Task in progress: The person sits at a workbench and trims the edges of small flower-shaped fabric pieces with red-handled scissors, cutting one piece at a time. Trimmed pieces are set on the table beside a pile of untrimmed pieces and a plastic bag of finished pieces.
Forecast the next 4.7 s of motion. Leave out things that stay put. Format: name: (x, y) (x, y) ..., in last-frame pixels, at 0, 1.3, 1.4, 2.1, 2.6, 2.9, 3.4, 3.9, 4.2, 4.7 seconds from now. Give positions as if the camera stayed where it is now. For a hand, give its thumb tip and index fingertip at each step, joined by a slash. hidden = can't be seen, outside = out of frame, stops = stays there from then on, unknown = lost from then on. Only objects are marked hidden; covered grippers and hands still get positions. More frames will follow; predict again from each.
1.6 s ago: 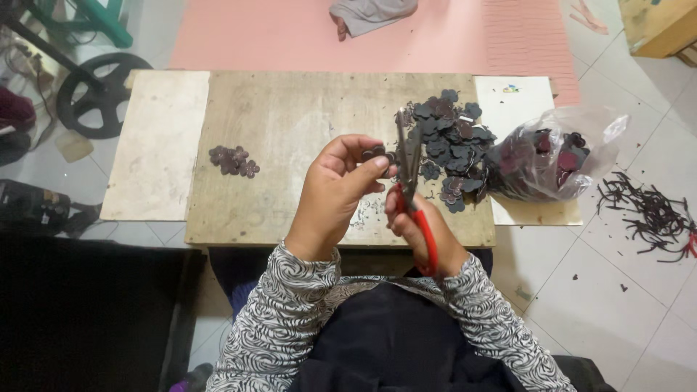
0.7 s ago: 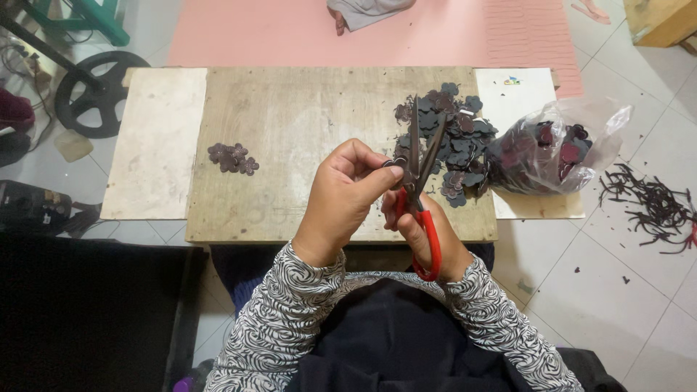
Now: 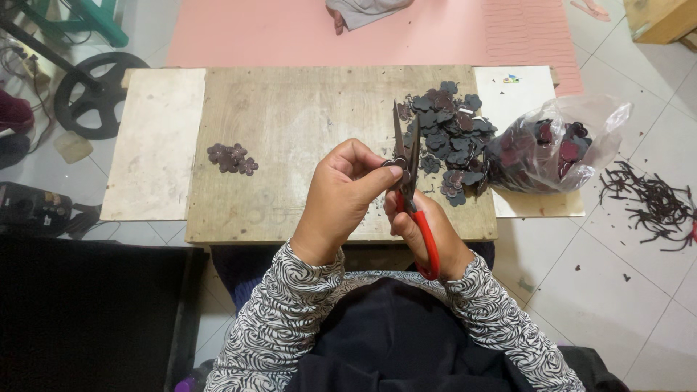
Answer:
red-handled scissors: (408, 196) (394, 213) (391, 211) (390, 221) (388, 227) (385, 222) (387, 226) (374, 237) (370, 242) (370, 245)
dark maroon flower-shaped fabric piece: (397, 169) (380, 183) (375, 180) (369, 187) (362, 192) (356, 184) (351, 187) (342, 196) (341, 201) (342, 207)
left hand: (393, 168)/(382, 168) (377, 185)/(366, 183) (375, 183)/(364, 180) (369, 190)/(360, 183) (365, 193)/(358, 188) (360, 187)/(354, 180) (352, 189)/(352, 180) (344, 197)/(348, 188) (345, 208)/(343, 195) (348, 213)/(343, 204)
right hand: (400, 220)/(387, 211) (389, 239)/(377, 237) (389, 238)/(379, 237) (388, 249)/(380, 247) (385, 251)/(379, 253) (380, 245)/(379, 247) (381, 245)/(382, 253) (373, 265)/(361, 255) (362, 279)/(355, 256) (360, 285)/(355, 255)

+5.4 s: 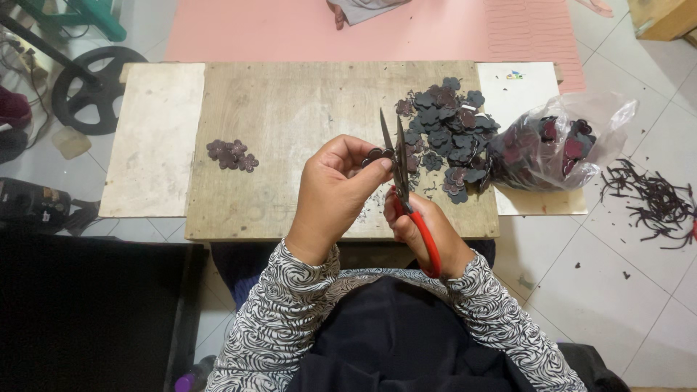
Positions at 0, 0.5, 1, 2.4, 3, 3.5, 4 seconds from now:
red-handled scissors: (402, 194) (408, 211) (421, 220) outside hidden outside outside
dark maroon flower-shaped fabric piece: (379, 158) (376, 173) (327, 186) hidden hidden hidden hidden
left hand: (386, 162)/(380, 157) (379, 177)/(375, 168) (318, 183)/(319, 177) outside outside outside outside
right hand: (401, 222)/(389, 219) (409, 241)/(394, 234) (422, 225)/(405, 241) outside unknown

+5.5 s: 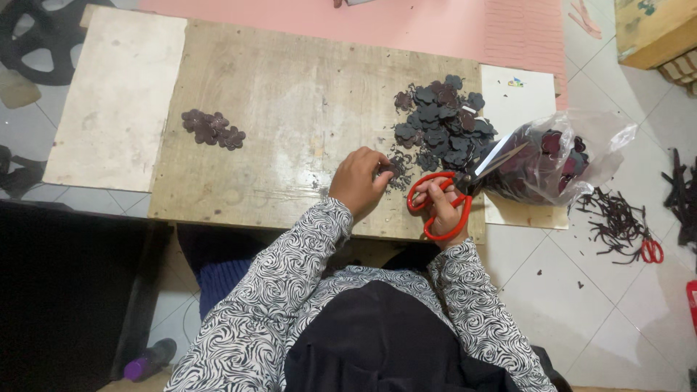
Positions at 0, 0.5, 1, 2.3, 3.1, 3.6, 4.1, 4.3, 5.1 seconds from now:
red-handled scissors: (464, 183) (459, 182) (459, 182) (446, 161) (427, 160) (438, 156) (461, 154) (462, 154) (451, 120)
dark maroon flower-shaped fabric piece: (387, 169) (384, 169) (392, 176) (397, 170) (399, 163) (402, 157) (408, 155) (408, 156) (404, 136)
left hand: (389, 175)/(384, 166) (384, 176)/(382, 169) (392, 184)/(388, 177) (392, 174)/(389, 160) (387, 162)/(389, 164) (374, 156)/(374, 158) (401, 163)/(398, 144) (379, 132)/(386, 127) (403, 142)/(411, 114)
right hand: (435, 183)/(429, 187) (431, 182)/(426, 185) (430, 184)/(426, 187) (405, 167)/(414, 169) (391, 171)/(405, 163) (409, 162)/(420, 157) (419, 163)/(427, 161) (416, 164)/(426, 161) (414, 140)/(426, 133)

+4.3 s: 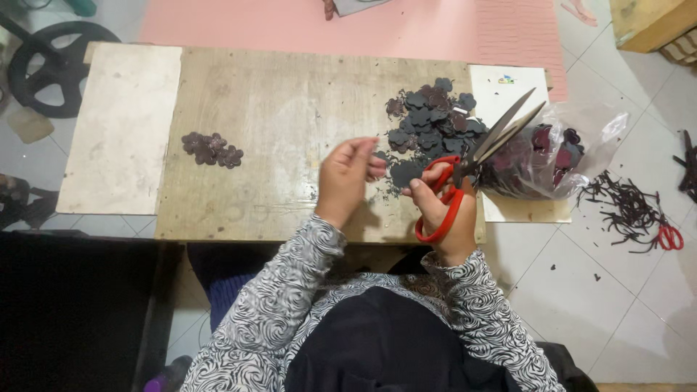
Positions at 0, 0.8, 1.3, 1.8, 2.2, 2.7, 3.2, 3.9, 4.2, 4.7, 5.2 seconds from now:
red-handled scissors: (465, 169) (448, 134) (451, 118) (478, 112) (418, 165) (401, 174) stops
dark maroon flower-shaped fabric piece: (405, 173) (396, 154) (388, 152) (410, 89) (393, 107) (392, 123) (396, 126) (397, 125) (394, 127) stops
left hand: (373, 148)/(381, 141) (395, 160)/(403, 129) (358, 136)/(389, 146) (402, 95)/(405, 80) (382, 120)/(380, 94) (385, 132)/(369, 99) (388, 137)/(372, 104) (390, 135)/(372, 103) (387, 137)/(369, 103) (384, 137)/(367, 104) (386, 133)/(372, 108)
right hand: (415, 181)/(426, 178) (408, 157)/(421, 149) (403, 142)/(423, 125) (433, 120)/(443, 120) (390, 196)/(386, 172) (378, 207)/(374, 181) (383, 208)/(371, 176) (398, 196)/(377, 190) (403, 196)/(381, 204) stops

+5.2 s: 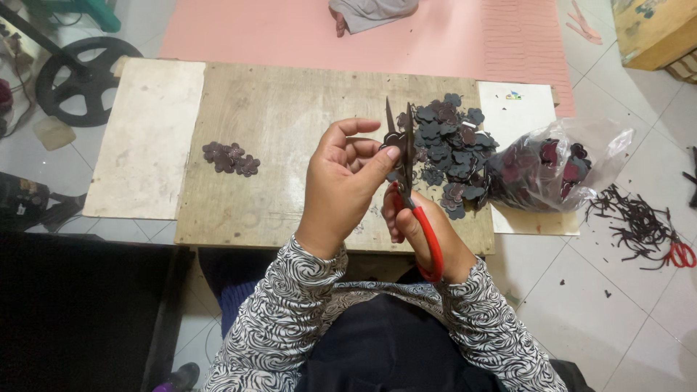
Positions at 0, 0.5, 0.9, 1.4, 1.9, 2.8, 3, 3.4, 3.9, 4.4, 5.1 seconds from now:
dark maroon flower-shaped fabric piece: (395, 146) (399, 156) (400, 156) (403, 157) (404, 168) (411, 171) (413, 171) (412, 170) (407, 168) (401, 169) (391, 165)
left hand: (393, 151)/(380, 127) (395, 160)/(389, 156) (395, 159)/(394, 158) (394, 155)/(394, 152) (402, 167)/(399, 165) (407, 169)/(400, 169) (407, 173)/(400, 174) (410, 172)/(403, 173) (402, 167)/(401, 167) (397, 165)/(397, 166) (391, 161)/(392, 162)
right hand: (404, 213)/(386, 216) (409, 222)/(382, 215) (414, 220)/(382, 205) (412, 218)/(386, 209) (420, 223)/(382, 208) (416, 220)/(388, 211) (412, 219)/(392, 213) (408, 217)/(394, 213) (409, 216)/(395, 218) stops

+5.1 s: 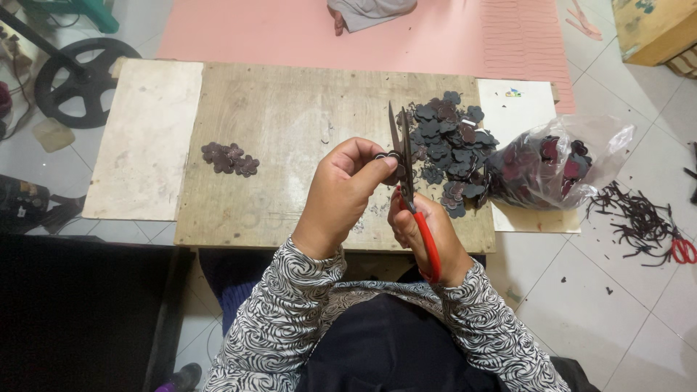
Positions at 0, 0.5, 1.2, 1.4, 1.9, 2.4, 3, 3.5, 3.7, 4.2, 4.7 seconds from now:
dark maroon flower-shaped fabric piece: (389, 164) (381, 158) (377, 148) (379, 151) (381, 157) (380, 158) (379, 159) (382, 162) (386, 167) (391, 171) (398, 180)
left hand: (389, 160)/(390, 161) (381, 156)/(379, 155) (379, 151)/(390, 138) (379, 157)/(381, 136) (381, 164)/(365, 136) (380, 166)/(363, 137) (379, 164)/(360, 138) (382, 165)/(372, 149) (386, 170)/(381, 165) (389, 173)/(386, 165) (394, 175)/(393, 170)
right hand: (403, 214)/(394, 224) (400, 209)/(395, 222) (403, 219)/(387, 215) (394, 224)/(383, 216) (397, 229)/(382, 220) (393, 232)/(383, 222) (398, 228)/(389, 228) (395, 231)/(387, 226) (400, 234)/(384, 225) (406, 232)/(380, 223) (415, 235)/(386, 229)

